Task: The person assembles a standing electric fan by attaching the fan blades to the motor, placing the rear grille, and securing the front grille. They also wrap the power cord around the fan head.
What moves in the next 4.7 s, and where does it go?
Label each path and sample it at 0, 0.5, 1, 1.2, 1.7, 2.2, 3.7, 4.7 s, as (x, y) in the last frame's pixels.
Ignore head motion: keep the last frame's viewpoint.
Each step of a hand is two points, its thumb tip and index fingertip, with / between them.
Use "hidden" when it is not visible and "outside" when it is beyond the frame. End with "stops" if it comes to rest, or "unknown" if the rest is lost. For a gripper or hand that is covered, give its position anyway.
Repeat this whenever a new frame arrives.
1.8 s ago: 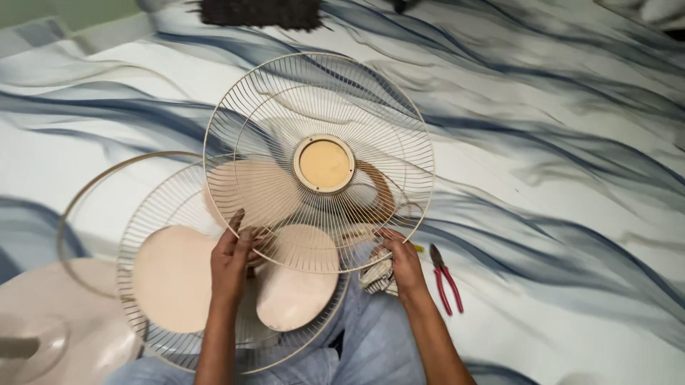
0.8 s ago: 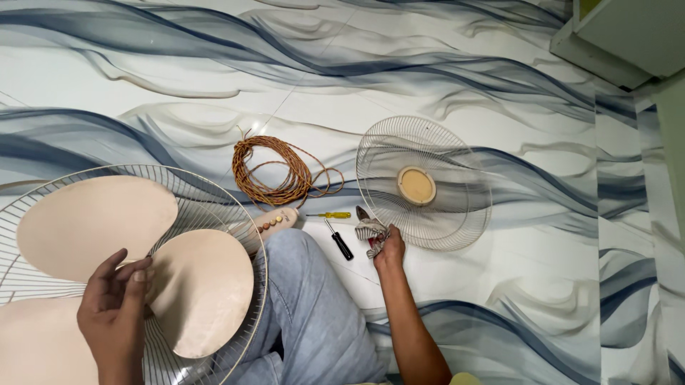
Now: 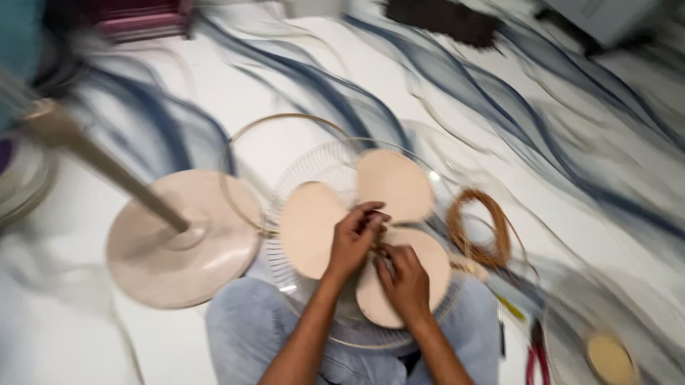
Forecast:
beige plastic grille rim ring: (294, 174) (278, 170) (281, 167) (269, 140) (357, 31) (377, 238) (370, 196) (320, 244)
fan head with beige blades and rear grille: (369, 235) (366, 227) (370, 227) (370, 229) (373, 251) (370, 228) (370, 228) (369, 242)
striped cleaning rag: (381, 255) (368, 268) (374, 261) (374, 265) (379, 292) (402, 295) (465, 260) hidden
left hand: (379, 218)/(382, 204) (235, 189)/(223, 195) (225, 202)/(222, 203) (198, 160)/(202, 164) (214, 116)/(184, 82) (275, 232)/(262, 210) (268, 231)/(258, 216) (208, 271)/(210, 253)
right hand: (379, 259)/(384, 243) (366, 262)/(369, 240) (369, 262)/(374, 240) (368, 265)/(373, 245) (373, 287)/(380, 268) (415, 267)/(406, 257) (453, 255)/(480, 233) (421, 296)/(428, 278)

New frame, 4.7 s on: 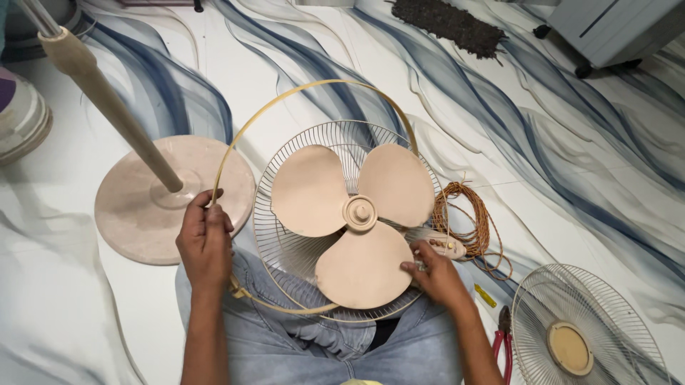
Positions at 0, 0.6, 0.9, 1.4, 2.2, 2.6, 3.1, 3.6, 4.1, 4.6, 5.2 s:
beige plastic grille rim ring: (317, 196) (386, 194) (380, 209) (383, 208) (504, 275) (517, 268) (567, 280) (477, 222) (472, 218) (476, 219) (466, 226)
fan head with beige blades and rear grille: (360, 213) (360, 210) (365, 201) (362, 204) (354, 203) (365, 240) (360, 276) (356, 248) (360, 218) (362, 209) (361, 208)
striped cleaning rag: hidden hidden (413, 260) (333, 274) hidden hidden hidden hidden hidden hidden hidden
left hand: (215, 206)/(218, 193) (294, 179)/(302, 169) (295, 187)/(310, 179) (276, 179)/(300, 175) (255, 189)/(260, 190) (231, 231)/(242, 222) (219, 280)/(222, 268) (247, 273)/(241, 263) (262, 257)/(241, 232) (274, 250)/(243, 217) (383, 281)/(387, 248)
right hand: (402, 264)/(410, 249) (380, 278)/(393, 265) (402, 253)/(407, 236) (325, 277)/(327, 265) (438, 228)/(450, 221) (484, 262)/(491, 253) (489, 272)/(500, 273) (448, 237)/(453, 232) (441, 232)/(446, 223) (441, 231)/(448, 216) (434, 239)/(442, 225)

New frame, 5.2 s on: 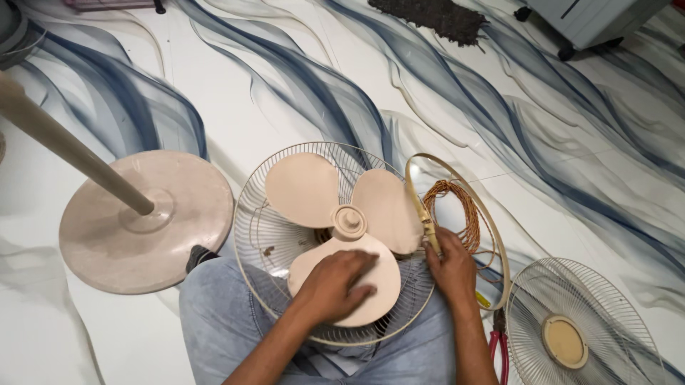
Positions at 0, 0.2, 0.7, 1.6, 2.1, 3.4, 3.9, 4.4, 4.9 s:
beige plastic grille rim ring: (458, 231) (464, 228) (467, 209) (473, 176) (444, 151) (381, 187) (390, 189) (338, 199) (342, 188)
fan head with beige blades and rear grille: (348, 222) (342, 236) (342, 225) (349, 189) stops
striped cleaning rag: hidden hidden hidden hidden hidden (329, 283) (326, 266) (323, 270) (328, 279)
left hand: (374, 295)/(377, 260) (363, 351)/(368, 296) (349, 344)/(383, 305) (361, 285)/(372, 254) (337, 245)/(347, 232) (308, 219)/(314, 217) (316, 232)/(333, 231) (300, 215)/(322, 211) (307, 222)/(318, 235)
right hand: (426, 245)/(434, 231) (425, 230)/(435, 215) (423, 205)/(428, 207) (429, 184)/(433, 186) (388, 225)/(388, 222) (336, 279)/(336, 266) (331, 256)/(330, 249) (334, 265)/(337, 259) (337, 272)/(327, 250)

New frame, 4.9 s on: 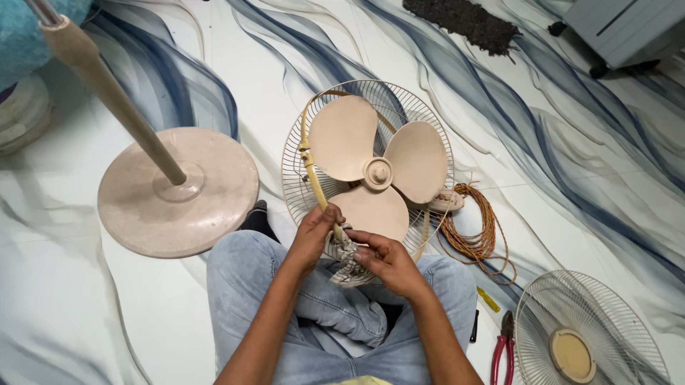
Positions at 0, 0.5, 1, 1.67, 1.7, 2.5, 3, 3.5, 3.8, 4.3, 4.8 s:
beige plastic grille rim ring: (367, 176) (371, 179) (367, 185) (391, 173) (395, 170) (480, 168) (421, 124) (349, 154) (363, 160) (374, 193) (365, 192)
striped cleaning rag: (348, 263) (338, 253) (365, 273) (359, 267) (358, 265) (401, 238) (386, 268) (362, 311) (355, 303) (331, 298) (361, 308)
left hand: (331, 206)/(340, 220) (337, 216)/(338, 217) (313, 188)/(327, 193) (349, 205)/(360, 201) (354, 211)/(365, 207) (416, 195)/(432, 178) (355, 114)/(371, 126) (226, 97)/(250, 105) (229, 128)/(257, 126) (300, 232)/(311, 234) (273, 190)/(292, 178)
right hand: (357, 256)/(348, 235) (340, 238)/(347, 220) (367, 246)/(372, 239) (366, 243)/(371, 238) (364, 241)/(369, 236) (404, 231)/(411, 225) (395, 248)/(403, 241) (363, 290)/(368, 281) (352, 289)/(356, 280) (331, 279)/(336, 271) (359, 290)/(363, 284)

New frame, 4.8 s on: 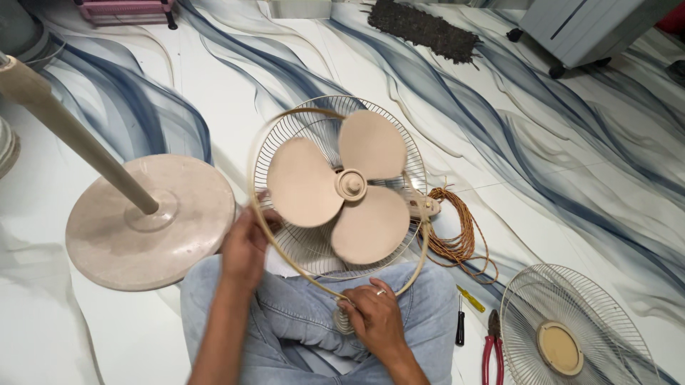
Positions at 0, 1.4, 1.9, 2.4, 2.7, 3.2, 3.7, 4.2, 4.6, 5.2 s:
beige plastic grille rim ring: (339, 203) (353, 173) (350, 185) (345, 185) (341, 182) (368, 172) (358, 167) (456, 177) (385, 185) (375, 173)
striped cleaning rag: (345, 320) (336, 291) (341, 298) (344, 288) (362, 294) (467, 262) (450, 380) hidden hidden hidden
left hand: (247, 211)/(265, 196) (311, 218)/(335, 224) (284, 192)/(303, 199) (278, 183)/(297, 188) (271, 176)/(288, 182) (280, 167)/(299, 171) (291, 171)/(311, 176) (310, 178)/(327, 204) (265, 156)/(294, 165) (272, 184)/(268, 161)
right hand: (342, 302)/(345, 296) (344, 275)/(345, 263) (342, 274)/(342, 257) (354, 273)/(355, 261) (370, 288)/(371, 280) (476, 271)/(479, 253) (441, 349)/(448, 336) (464, 207)/(512, 206) (474, 224)/(509, 213) (465, 216)/(454, 210)

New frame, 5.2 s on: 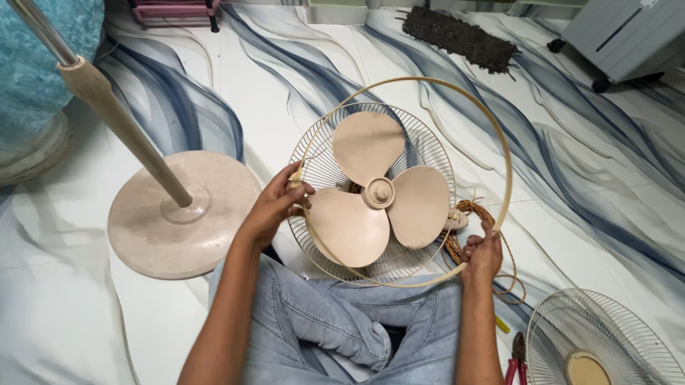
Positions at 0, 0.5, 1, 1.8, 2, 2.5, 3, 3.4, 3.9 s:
beige plastic grille rim ring: (405, 182) (382, 189) (370, 190) (370, 182) (369, 182) (364, 185) stops
left hand: (303, 187)/(301, 164) (280, 182)/(284, 174) (281, 162)/(279, 159) (284, 152)/(280, 149) (284, 153)/(281, 149) (283, 154)/(281, 150) (282, 154)/(280, 151) (283, 157)/(282, 153) (285, 161)/(281, 158)
right hand: (495, 231)/(484, 224) (477, 235)/(461, 231) (463, 206)/(470, 202) (466, 201)/(470, 198) (463, 203)/(466, 200) (459, 206)/(457, 201) (454, 210)/(452, 201) (441, 243)/(440, 233) (438, 246)/(438, 230)

